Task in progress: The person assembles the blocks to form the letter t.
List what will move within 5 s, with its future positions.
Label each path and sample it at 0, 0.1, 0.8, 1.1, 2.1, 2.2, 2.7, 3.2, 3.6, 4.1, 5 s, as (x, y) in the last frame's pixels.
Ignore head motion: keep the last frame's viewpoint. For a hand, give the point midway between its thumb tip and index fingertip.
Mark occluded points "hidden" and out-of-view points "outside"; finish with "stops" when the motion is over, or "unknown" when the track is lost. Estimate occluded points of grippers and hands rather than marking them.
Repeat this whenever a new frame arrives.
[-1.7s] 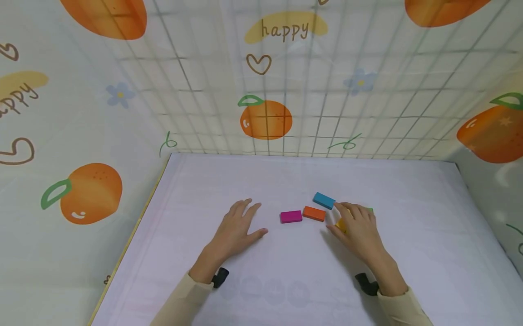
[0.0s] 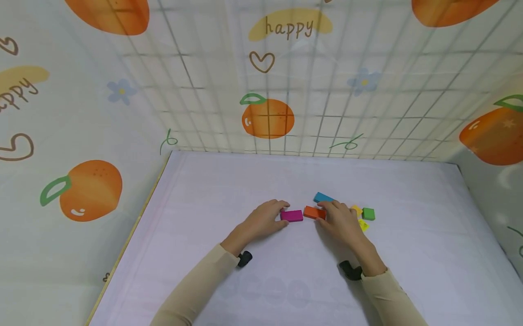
magenta block: (292, 216) (292, 216) (292, 216) (292, 215) (278, 213) (276, 213) (267, 212) (259, 213) stops
dark orange block: (315, 213) (315, 213) (315, 212) (315, 212) (313, 213) (312, 213) (308, 213) (305, 213) (304, 213) (302, 214) (292, 213)
left hand: (287, 214) (287, 214) (286, 214) (286, 214) (271, 211) (269, 210) (259, 210) (253, 210) stops
right hand: (316, 213) (315, 213) (315, 214) (315, 214) (312, 214) (312, 215) (309, 214) (306, 215) (305, 215) (302, 216) (292, 215)

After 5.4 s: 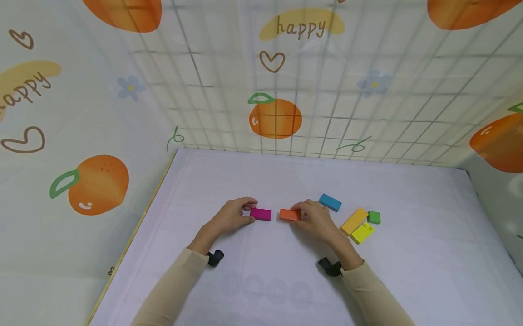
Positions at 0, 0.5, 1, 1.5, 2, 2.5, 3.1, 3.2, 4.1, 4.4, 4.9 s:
right hand: (290, 216) (283, 217) (281, 218) (281, 218) (281, 218) (281, 218) (288, 214) (289, 213) (318, 211) (329, 213) (344, 221)

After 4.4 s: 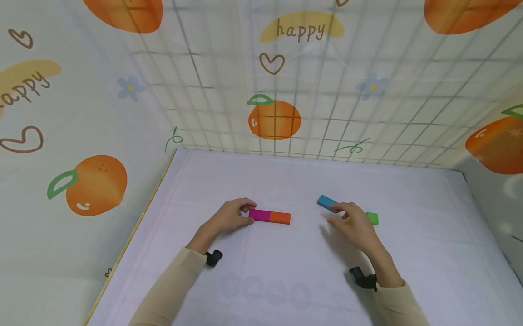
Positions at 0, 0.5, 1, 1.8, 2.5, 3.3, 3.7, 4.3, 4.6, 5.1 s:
bright yellow block: (361, 233) (361, 233) (361, 233) (361, 233) (361, 233) (356, 228) (347, 223) (330, 216) (320, 212) (305, 207)
right hand: (328, 214) (343, 222) (353, 227) (360, 234) (360, 234) (354, 230) (344, 225) (329, 218) (319, 214) (304, 209)

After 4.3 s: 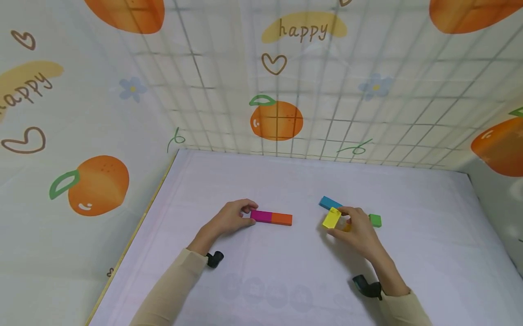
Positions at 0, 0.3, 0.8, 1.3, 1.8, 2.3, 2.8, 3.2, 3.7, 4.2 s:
bright yellow block: (332, 218) (322, 214) (308, 209) (297, 205) (288, 202) (280, 201) (276, 201) stops
right hand: (331, 220) (321, 216) (306, 211) (295, 206) (287, 204) (277, 202) (274, 202) stops

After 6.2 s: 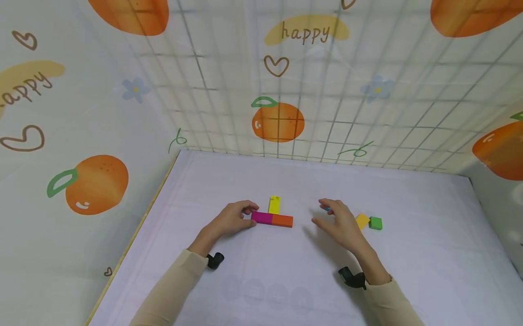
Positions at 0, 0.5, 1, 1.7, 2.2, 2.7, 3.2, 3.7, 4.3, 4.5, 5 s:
long yellow-orange block: (361, 221) (361, 221) (361, 221) (361, 221) (361, 221) (355, 227) (355, 227) (355, 228) (346, 228) (342, 228) (328, 227)
right hand: (314, 210) (326, 213) (340, 218) (354, 222) (358, 225) (356, 229) (355, 229) (355, 230) (345, 229) (340, 229) (327, 229)

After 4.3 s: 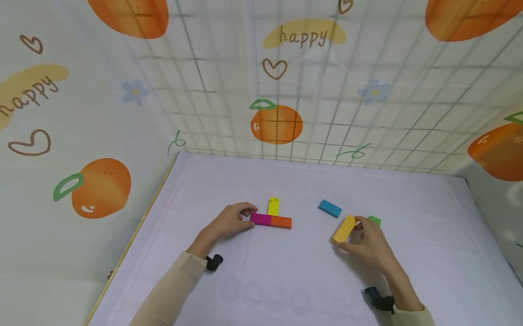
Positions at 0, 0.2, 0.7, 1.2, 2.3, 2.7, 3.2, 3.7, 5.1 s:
long yellow-orange block: (344, 229) (340, 230) (326, 228) (310, 225) (280, 230) (273, 232) (269, 235) (268, 237) (268, 240)
right hand: (344, 230) (339, 230) (325, 230) (308, 228) (280, 233) (273, 235) (270, 236) (269, 238) (267, 242)

